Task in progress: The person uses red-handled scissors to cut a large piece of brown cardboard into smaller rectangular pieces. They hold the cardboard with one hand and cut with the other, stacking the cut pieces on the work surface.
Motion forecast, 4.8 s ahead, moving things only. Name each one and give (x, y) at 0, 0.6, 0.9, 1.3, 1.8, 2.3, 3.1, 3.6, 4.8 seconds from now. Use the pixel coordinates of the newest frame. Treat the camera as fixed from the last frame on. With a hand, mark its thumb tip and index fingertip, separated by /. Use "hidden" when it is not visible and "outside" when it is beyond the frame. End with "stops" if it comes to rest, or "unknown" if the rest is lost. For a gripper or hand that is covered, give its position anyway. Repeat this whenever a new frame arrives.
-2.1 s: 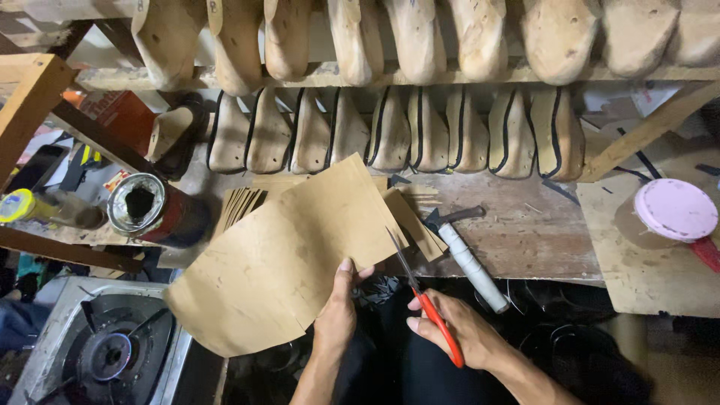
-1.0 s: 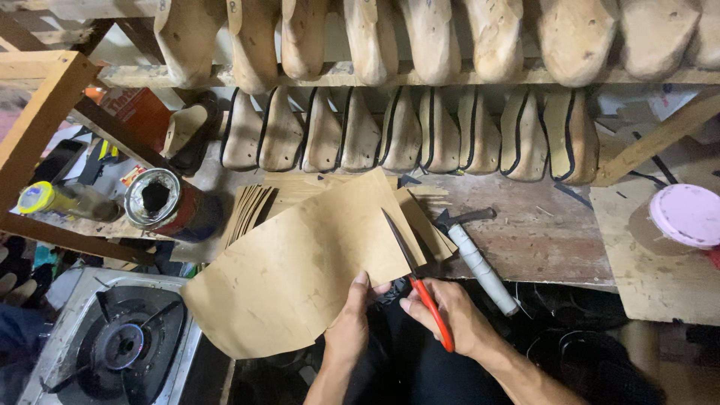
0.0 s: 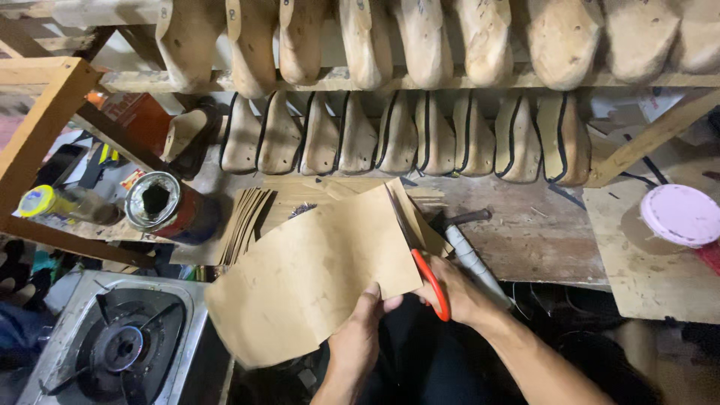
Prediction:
red-handled scissors: (419, 256) (435, 255) (438, 261) (457, 256) (451, 261) (432, 334) (428, 317) (421, 297) (414, 255)
large brown cardboard sheet: (315, 271) (315, 293) (296, 305) (303, 305) (252, 305) (238, 300) (272, 289) (265, 301) (266, 285)
left hand: (369, 288)/(384, 283) (376, 310)/(379, 304) (353, 326)/(348, 309) (347, 335)/(342, 314) (357, 313)/(363, 305) (334, 307)/(335, 288) (343, 299)/(360, 296) (346, 303)/(363, 302) (337, 285)/(354, 285)
right hand: (400, 280)/(408, 280) (421, 279)/(424, 273) (424, 289)/(428, 280) (437, 280)/(442, 270) (433, 287)/(441, 283) (419, 353)/(422, 336) (415, 336)/(419, 330) (405, 315)/(411, 308) (401, 278)/(405, 278)

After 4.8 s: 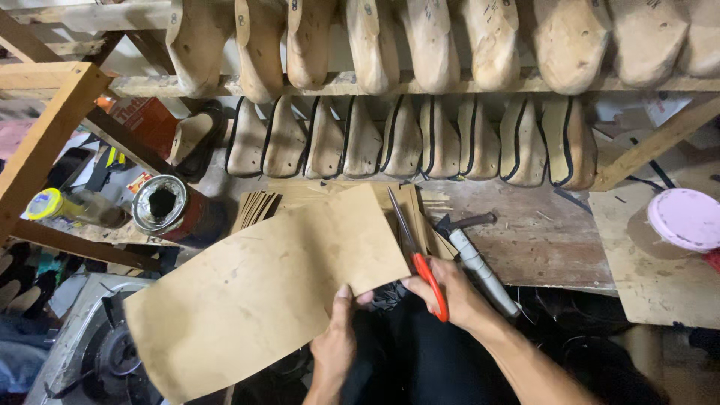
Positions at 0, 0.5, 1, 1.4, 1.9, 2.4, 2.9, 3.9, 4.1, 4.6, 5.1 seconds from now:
red-handled scissors: (419, 259) (422, 315) (419, 310) (417, 295) (421, 295) (417, 262) (457, 252) (432, 312) (433, 313) (432, 299) (432, 297)
large brown cardboard sheet: (270, 289) (250, 288) (270, 279) (282, 286) (274, 292) (315, 279) (329, 296) (242, 306) (248, 307) stops
left hand: (341, 290)/(358, 289) (345, 283)/(356, 278) (351, 279)/(364, 277) (362, 296)/(366, 283) (354, 290)/(369, 291) (371, 292)/(382, 288) (367, 342)/(365, 314) (329, 298)/(357, 300) (330, 300)/(357, 302) (337, 304)/(362, 308) (335, 307)/(357, 315)
right hand: (405, 282)/(410, 282) (408, 338)/(412, 323) (407, 330)/(413, 329) (401, 315)/(405, 307) (414, 319)/(414, 325) (403, 282)/(408, 281) (430, 279)/(433, 267) (419, 335)/(423, 319) (420, 335)/(422, 317) (415, 319)/(419, 309) (425, 319)/(420, 320)

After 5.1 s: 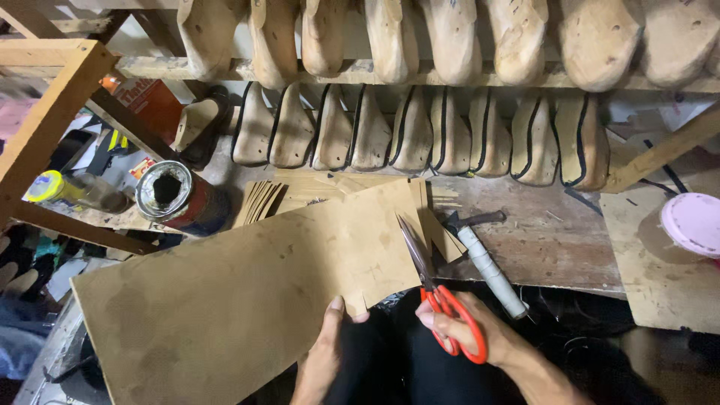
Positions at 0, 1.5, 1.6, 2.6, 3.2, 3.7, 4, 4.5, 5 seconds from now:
red-handled scissors: (436, 295) (427, 304) (427, 303) (429, 287) (426, 262) (431, 281) (424, 313) (422, 309) (421, 294)
large brown cardboard sheet: (250, 301) (249, 285) (249, 285) (268, 287) (283, 277) (247, 280) (257, 280) (262, 278) (273, 286)
left hand: (337, 302)/(360, 311) (343, 277)/(366, 278) (343, 278)/(365, 279) (350, 293)/(369, 302) (358, 293)/(375, 295) (340, 277)/(360, 285) (351, 272)/(378, 274) (355, 275)/(377, 276) (366, 282)/(387, 283)
right hand: (428, 317)/(424, 318) (413, 323)/(417, 311) (413, 324)/(419, 317) (417, 309)/(418, 311) (412, 287)/(414, 285) (416, 302)/(419, 296) (413, 337)/(417, 323) (410, 331)/(414, 322) (407, 314)/(409, 306)

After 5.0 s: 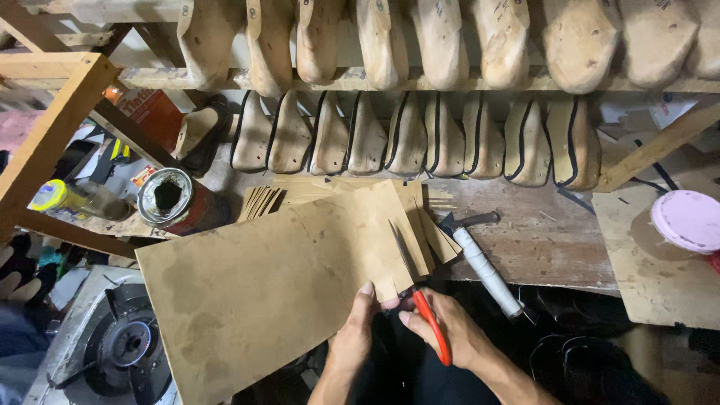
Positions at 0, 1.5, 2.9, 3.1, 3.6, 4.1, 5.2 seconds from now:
red-handled scissors: (419, 296) (440, 255) (426, 314) (422, 298) (431, 286) (421, 264) (425, 311)
large brown cardboard sheet: (272, 290) (306, 289) (294, 279) (294, 286) (307, 279) (319, 277) (302, 255)
left hand: (364, 285)/(386, 286) (379, 307)/(389, 298) (348, 301)/(370, 303) (353, 305)/(372, 309) (358, 307)/(369, 301) (363, 302)/(381, 303) (361, 273)/(381, 278)
right hand: (405, 316)/(406, 308) (424, 277)/(424, 274) (413, 333)/(417, 327) (407, 318)/(412, 311) (419, 309)/(423, 313) (407, 285)/(411, 291) (413, 332)/(416, 319)

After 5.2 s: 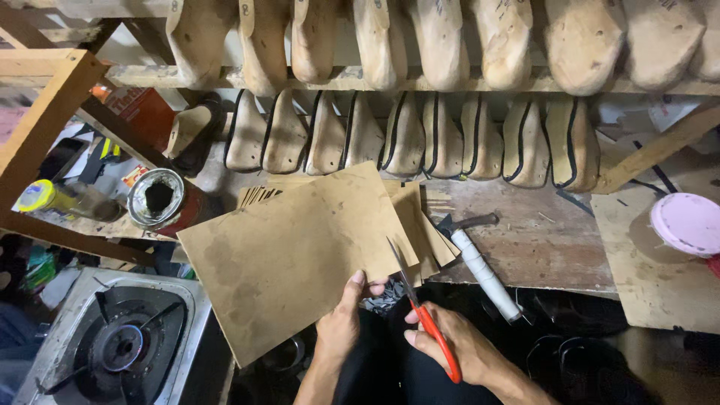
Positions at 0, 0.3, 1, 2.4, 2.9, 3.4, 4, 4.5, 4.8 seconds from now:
red-handled scissors: (422, 313) (420, 312) (421, 296) (430, 260) (446, 262) (432, 314) (434, 326) (430, 316) (429, 316)
large brown cardboard sheet: (297, 256) (297, 256) (309, 266) (323, 271) (347, 269) (329, 258) (313, 252) (329, 256) (332, 257)
left hand: (356, 275)/(377, 280) (357, 277)/(373, 277) (365, 291)/(384, 293) (376, 296)/(382, 284) (348, 308)/(355, 304) (338, 311)/(340, 296) (332, 304)/(339, 292) (340, 303)/(356, 300) (342, 300)/(361, 302)
right hand: (409, 335)/(412, 321) (410, 333)/(416, 331) (407, 318)/(413, 325) (417, 280)/(419, 286) (430, 289)/(434, 284) (423, 340)/(418, 329) (421, 348)/(424, 331) (416, 338)/(417, 319) (416, 340)/(417, 319)

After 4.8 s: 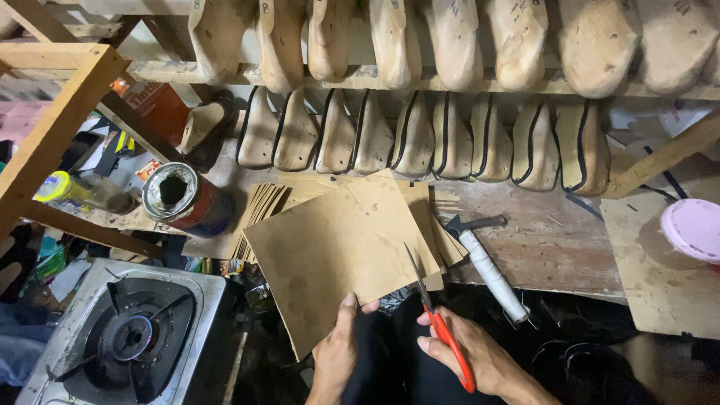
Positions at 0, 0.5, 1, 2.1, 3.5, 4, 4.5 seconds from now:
red-handled scissors: (435, 318) (438, 320) (432, 309) (430, 263) (428, 316) (428, 305) (437, 276)
large brown cardboard sheet: (339, 256) (337, 257) (346, 275) (339, 258) (333, 249) (344, 263) (369, 271)
left hand: (348, 300)/(366, 303) (346, 299)/(369, 307) (352, 315)/(362, 313) (359, 305)/(361, 297) (355, 285)/(375, 291) (364, 308)/(373, 304) (380, 312)/(385, 298)
right hand: (422, 342)/(423, 322) (426, 341)/(429, 334) (415, 328)/(420, 320) (420, 286)/(421, 285) (416, 335)/(423, 333) (416, 326)/(424, 333) (421, 296)/(421, 297)

